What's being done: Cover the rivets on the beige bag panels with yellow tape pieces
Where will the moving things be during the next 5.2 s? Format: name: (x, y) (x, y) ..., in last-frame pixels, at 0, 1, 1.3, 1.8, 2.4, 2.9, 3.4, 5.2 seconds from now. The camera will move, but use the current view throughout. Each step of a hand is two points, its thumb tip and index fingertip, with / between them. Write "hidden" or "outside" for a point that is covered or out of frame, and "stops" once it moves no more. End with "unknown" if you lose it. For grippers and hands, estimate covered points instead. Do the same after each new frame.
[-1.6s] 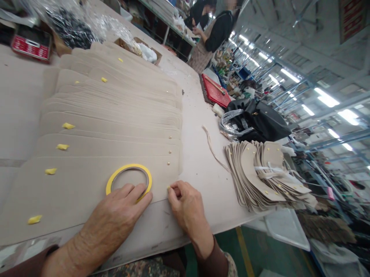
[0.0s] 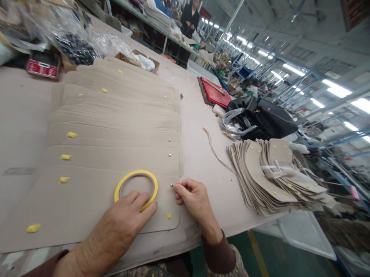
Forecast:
yellow tape roll: (136, 192) (135, 193) (130, 192) (126, 200) (136, 193) (134, 184) (133, 184) hidden
beige bag panel: (87, 208) (87, 208) (80, 211) (66, 222) stops
beige bag panel: (110, 165) (110, 165) (107, 167) (94, 190) stops
left hand: (145, 207)/(152, 210) (145, 207)/(151, 212) (138, 210)/(152, 205) (137, 218)/(145, 196) (146, 208)/(155, 208) (142, 198)/(149, 201) (142, 199)/(148, 202) unknown
right hand: (175, 185)/(175, 189) (174, 187)/(169, 190) (172, 194)/(170, 199) (152, 212)/(140, 214) (168, 186)/(167, 190) (171, 177)/(168, 180) (177, 179)/(176, 180) (162, 182)/(162, 186)

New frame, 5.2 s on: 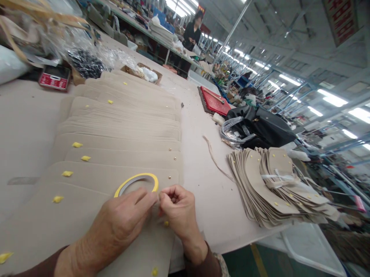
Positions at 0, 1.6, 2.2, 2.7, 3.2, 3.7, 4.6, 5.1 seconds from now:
yellow tape roll: hidden (146, 194) (133, 189) (138, 193) (140, 191) (153, 183) (140, 178) (140, 177)

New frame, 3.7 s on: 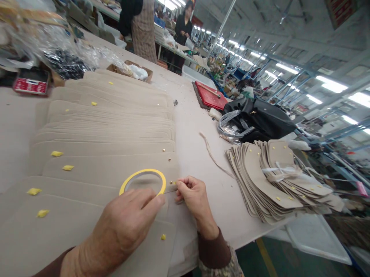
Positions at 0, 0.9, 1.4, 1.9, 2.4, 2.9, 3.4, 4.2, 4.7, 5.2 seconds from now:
yellow tape roll: (143, 189) (132, 183) (130, 183) (131, 190) (128, 192) (137, 184) (134, 185) (127, 186) (126, 188) (130, 174)
left hand: (153, 201)/(159, 204) (142, 194)/(149, 199) (141, 193)/(149, 198) (148, 200)/(155, 179) (143, 200)/(150, 201) (143, 200)/(150, 204) (141, 200)/(149, 203) (141, 195)/(152, 184) (139, 198)/(147, 192) (140, 185)/(146, 190)
right hand: (176, 182)/(175, 184) (175, 180)/(176, 181) (171, 183)/(170, 186) (159, 197)/(153, 194) (159, 200)/(152, 205) (169, 178)/(169, 182) (169, 178)/(170, 175) (165, 193)/(162, 192) (155, 196)/(146, 201) (166, 172)/(166, 176)

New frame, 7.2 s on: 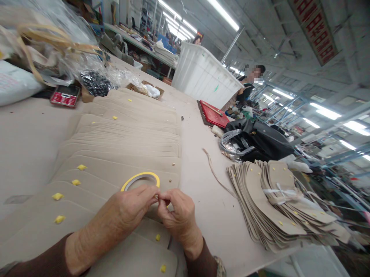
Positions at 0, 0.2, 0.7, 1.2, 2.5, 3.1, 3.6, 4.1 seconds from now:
yellow tape roll: (140, 189) (141, 185) (142, 181) (143, 185) (140, 184) (139, 184) hidden hidden
left hand: (152, 197)/(155, 200) (151, 194)/(153, 202) (151, 191)/(155, 197) (153, 199)/(156, 205) (146, 199)/(151, 204) (151, 195)/(161, 181) unknown
right hand: (166, 199)/(158, 202) (164, 195)/(160, 198) (161, 191)/(159, 194) (174, 180)/(174, 183) (171, 182)/(168, 185) (166, 194)/(162, 187) (161, 198)/(158, 198) (170, 192)/(170, 194)

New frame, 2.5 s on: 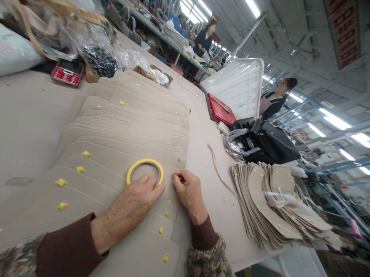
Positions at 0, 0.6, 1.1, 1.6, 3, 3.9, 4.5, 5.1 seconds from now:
yellow tape roll: (145, 176) (147, 178) hidden hidden (146, 172) (154, 178) (152, 172) (150, 173)
left hand: (150, 192)/(155, 197) (158, 191)/(169, 177) unknown
right hand: (176, 177)/(172, 180) (173, 190)/(169, 183) (166, 192)/(162, 192) (177, 189)/(176, 190) (177, 186)/(174, 191) (175, 193)/(166, 195) (181, 177)/(180, 181) (177, 175)/(177, 174)

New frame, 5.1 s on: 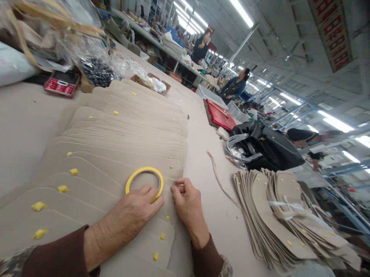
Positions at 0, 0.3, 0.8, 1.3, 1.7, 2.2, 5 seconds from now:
yellow tape roll: (145, 186) (144, 186) (139, 180) (143, 191) (137, 190) (135, 179) (138, 177)
left hand: (149, 203)/(154, 209) (146, 203)/(152, 210) (148, 195)/(155, 199) (154, 207)/(165, 193) (149, 207)/(152, 216) (142, 192)/(145, 197) (145, 191)/(154, 194)
right hand: (175, 188)/(174, 186) (177, 191)/(173, 195) (170, 203)/(168, 206) (167, 205)/(158, 209) (167, 204)/(162, 206) (171, 191)/(169, 194) (177, 179)/(176, 182)

